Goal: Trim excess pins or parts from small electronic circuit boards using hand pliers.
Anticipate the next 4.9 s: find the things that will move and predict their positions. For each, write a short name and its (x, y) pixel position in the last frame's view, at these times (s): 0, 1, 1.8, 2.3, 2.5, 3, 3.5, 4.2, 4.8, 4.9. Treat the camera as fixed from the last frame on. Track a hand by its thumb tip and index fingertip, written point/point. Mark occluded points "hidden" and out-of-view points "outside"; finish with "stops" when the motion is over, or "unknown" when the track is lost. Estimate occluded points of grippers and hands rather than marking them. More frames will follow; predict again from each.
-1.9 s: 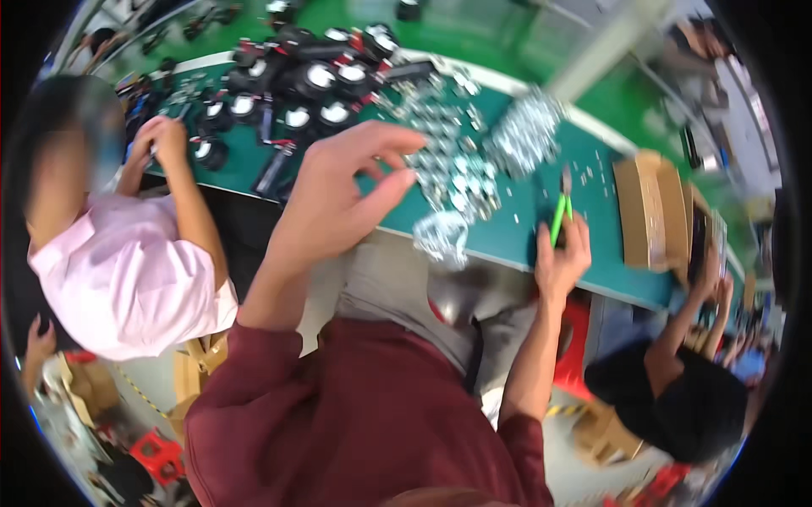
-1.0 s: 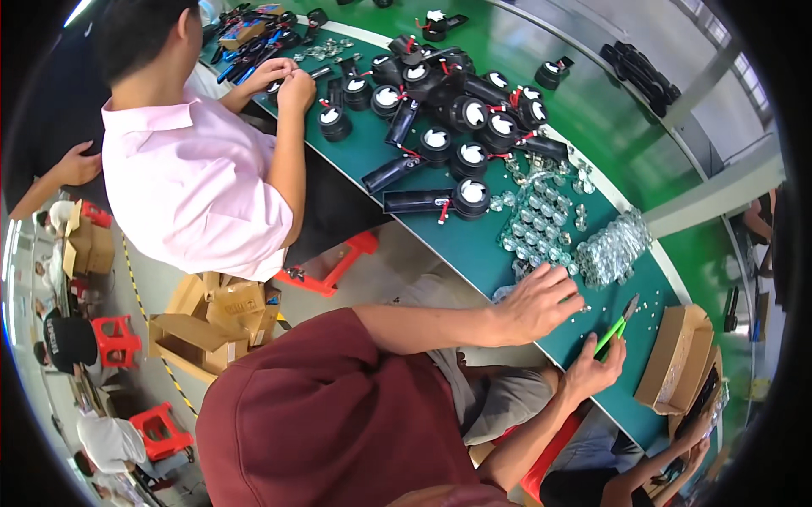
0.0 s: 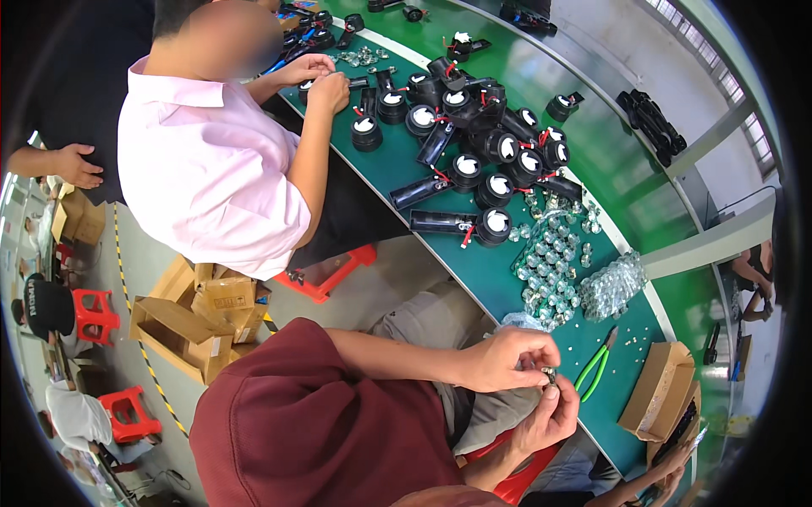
green-handled cutting pliers: (599, 357) (599, 357) (599, 357) (599, 357) (599, 357) (603, 354) (619, 400) (542, 384) (520, 384) (518, 383)
small round circuit board: (548, 373) (529, 366) (534, 352) (535, 354) (535, 348) (525, 359) (519, 342) (515, 334) (512, 348) (513, 349)
small round circuit board: (553, 380) (532, 380) (564, 359) (580, 347) stops
left hand: (544, 378)/(552, 364) (526, 366)/(529, 360) (532, 350)/(535, 345) (529, 356)/(542, 344) (528, 357)/(545, 338) (522, 356)/(534, 353) (515, 349)/(527, 340) (505, 337)/(527, 326) (500, 354)/(527, 338) (500, 355)/(527, 339)
right hand: (553, 386)/(556, 378) (530, 377)/(536, 373) (567, 347)/(578, 341) (534, 364)/(543, 352) (543, 363)/(553, 356) (596, 363)/(614, 355) (629, 406)/(631, 386) (516, 406)/(503, 401) (526, 405)/(532, 386) (526, 404)/(531, 386)

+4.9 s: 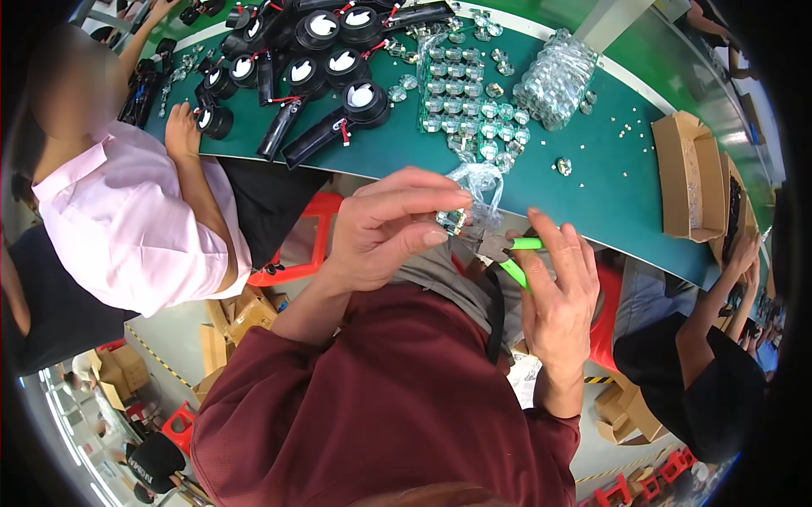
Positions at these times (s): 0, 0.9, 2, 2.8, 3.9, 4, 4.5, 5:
green-handled cutting pliers: (505, 250) (504, 252) (501, 254) (494, 255) (496, 258) (492, 258) (487, 256) (483, 253)
small round circuit board: (452, 221) (454, 220) (453, 217) (442, 219) (447, 215) (444, 217) (436, 216) (432, 212)
left hand: (443, 237)/(460, 200) (448, 242)/(453, 197) (447, 232)/(457, 198) (439, 233)/(450, 199) (444, 221)/(453, 195) (440, 221)/(451, 196) (430, 226)/(445, 195) (426, 216)/(435, 190)
right hand: (528, 270)/(521, 246) (529, 272)/(523, 247) (522, 282)/(516, 244) (510, 275)/(507, 248) (512, 284)/(509, 247) (509, 286)/(505, 245) (504, 290)/(497, 245) (501, 289)/(494, 244)

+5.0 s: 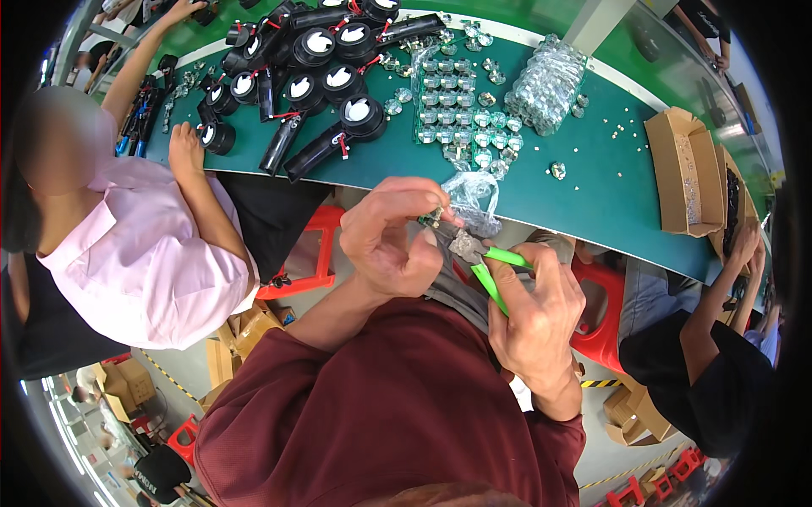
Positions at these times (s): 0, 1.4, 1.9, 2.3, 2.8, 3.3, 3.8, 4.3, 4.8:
green-handled cutting pliers: (481, 256) (479, 260) (479, 258) (479, 257) (479, 256) (479, 256) (642, 215) (625, 167) (624, 168)
small round circuit board: (430, 219) (428, 222) (428, 222) (428, 220) (427, 221) (427, 222) (400, 208) (408, 202) (394, 181)
left hand: (425, 223)/(432, 198) (422, 228)/(427, 204) (421, 228)/(429, 205) (421, 229)/(428, 203) (420, 228)/(427, 202) (419, 227)/(428, 202) (395, 223)/(400, 185) (409, 220)/(398, 187) (399, 196)/(377, 171)
right hand: (502, 291)/(492, 248) (502, 293)/(488, 252) (503, 293)/(489, 253) (501, 294)/(488, 255) (501, 293)/(487, 255) (499, 293)/(488, 257) (623, 238)/(620, 192) (614, 181)/(624, 172) (613, 177)/(626, 167)

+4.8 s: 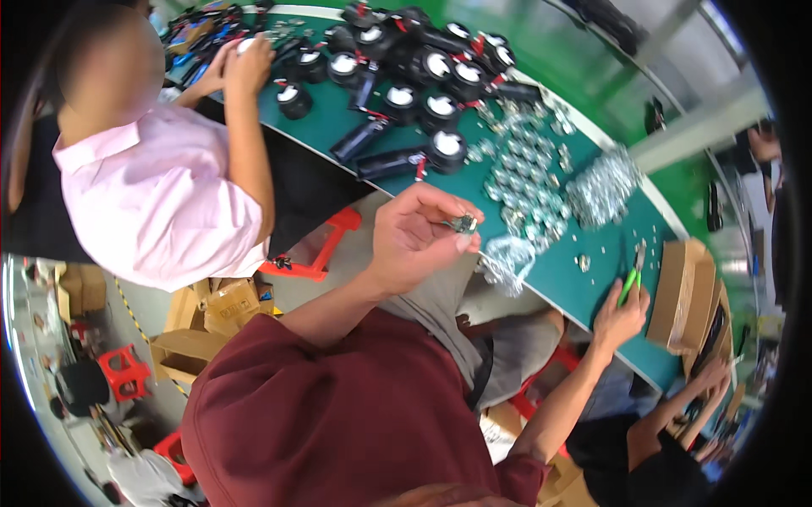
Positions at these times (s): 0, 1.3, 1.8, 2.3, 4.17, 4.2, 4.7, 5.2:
green-handled cutting pliers: (632, 276) (628, 289) (631, 283) (634, 276) (628, 315) (621, 315) (589, 286) (573, 289)
small round circuit board: hidden hidden hidden hidden (578, 270) (577, 279) (550, 285) (532, 291)
small round circuit board: hidden hidden hidden hidden (593, 281) (591, 289) (569, 297) (554, 301)
left hand: (462, 238)/(454, 209) (307, 18)/(303, 14) (535, 278)/(547, 239) (522, 262)/(528, 239) (567, 275)/(575, 265) (566, 282)/(575, 271) (541, 302)/(552, 277) (527, 300)/(543, 269)
right hand: (620, 281)/(633, 276) (618, 293)/(632, 287) (620, 292)/(634, 285) (619, 288)/(633, 275) (608, 307)/(618, 296) (600, 307)/(611, 294) (566, 302)/(563, 283) (554, 309)/(549, 292)

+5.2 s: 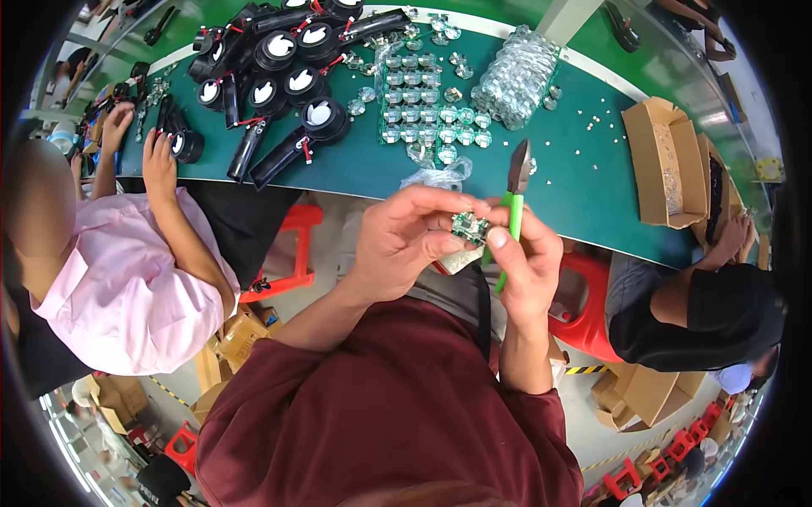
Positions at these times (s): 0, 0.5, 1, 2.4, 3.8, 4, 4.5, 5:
green-handled cutting pliers: (514, 203) (513, 205) (543, 207) (513, 231) (487, 212) (540, 212) (484, 244) (485, 243)
small round circuit board: (462, 224) (459, 213) (486, 218) (469, 256) (456, 237) (434, 216) (421, 209) (425, 218)
small round circuit board: (478, 231) (482, 220) (498, 221) (475, 273) (537, 168) stops
left hand: (458, 238)/(462, 196) (451, 228)/(458, 195) (478, 227)/(480, 211) (462, 251)/(470, 241) (458, 248)/(463, 217) (439, 235)/(441, 199) (402, 213)/(417, 186) (409, 220)/(422, 198)
right hand: (500, 234)/(487, 217) (479, 237)/(479, 219) (500, 223)/(514, 218) (481, 269)/(493, 254) (476, 231)/(481, 222) (501, 233)/(510, 224) (489, 274)/(485, 250) (506, 280)/(498, 247)

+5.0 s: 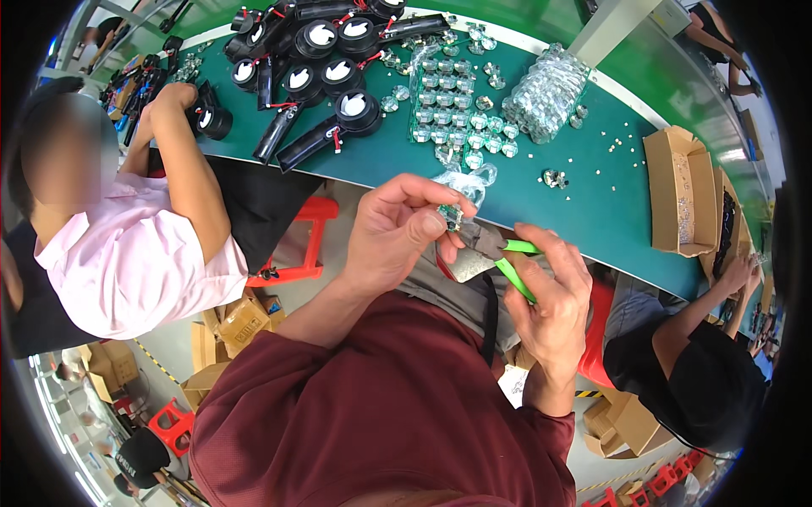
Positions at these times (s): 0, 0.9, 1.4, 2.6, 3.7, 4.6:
green-handled cutting pliers: (502, 250) (506, 254) (506, 255) (494, 264) (488, 266) (481, 259)
small round circuit board: (449, 217) (452, 224) (452, 226) (447, 228) (437, 236) (427, 228)
left hand: (434, 218)/(448, 198) (441, 233)/(449, 207) (440, 235)/(450, 209) (444, 241)/(458, 201) (434, 243)/(452, 210) (424, 240)/(439, 209)
right hand: (519, 288)/(515, 255) (518, 294)/(516, 256) (521, 296)/(517, 258) (502, 297)/(502, 275) (504, 299)/(503, 271) (500, 295)/(496, 267)

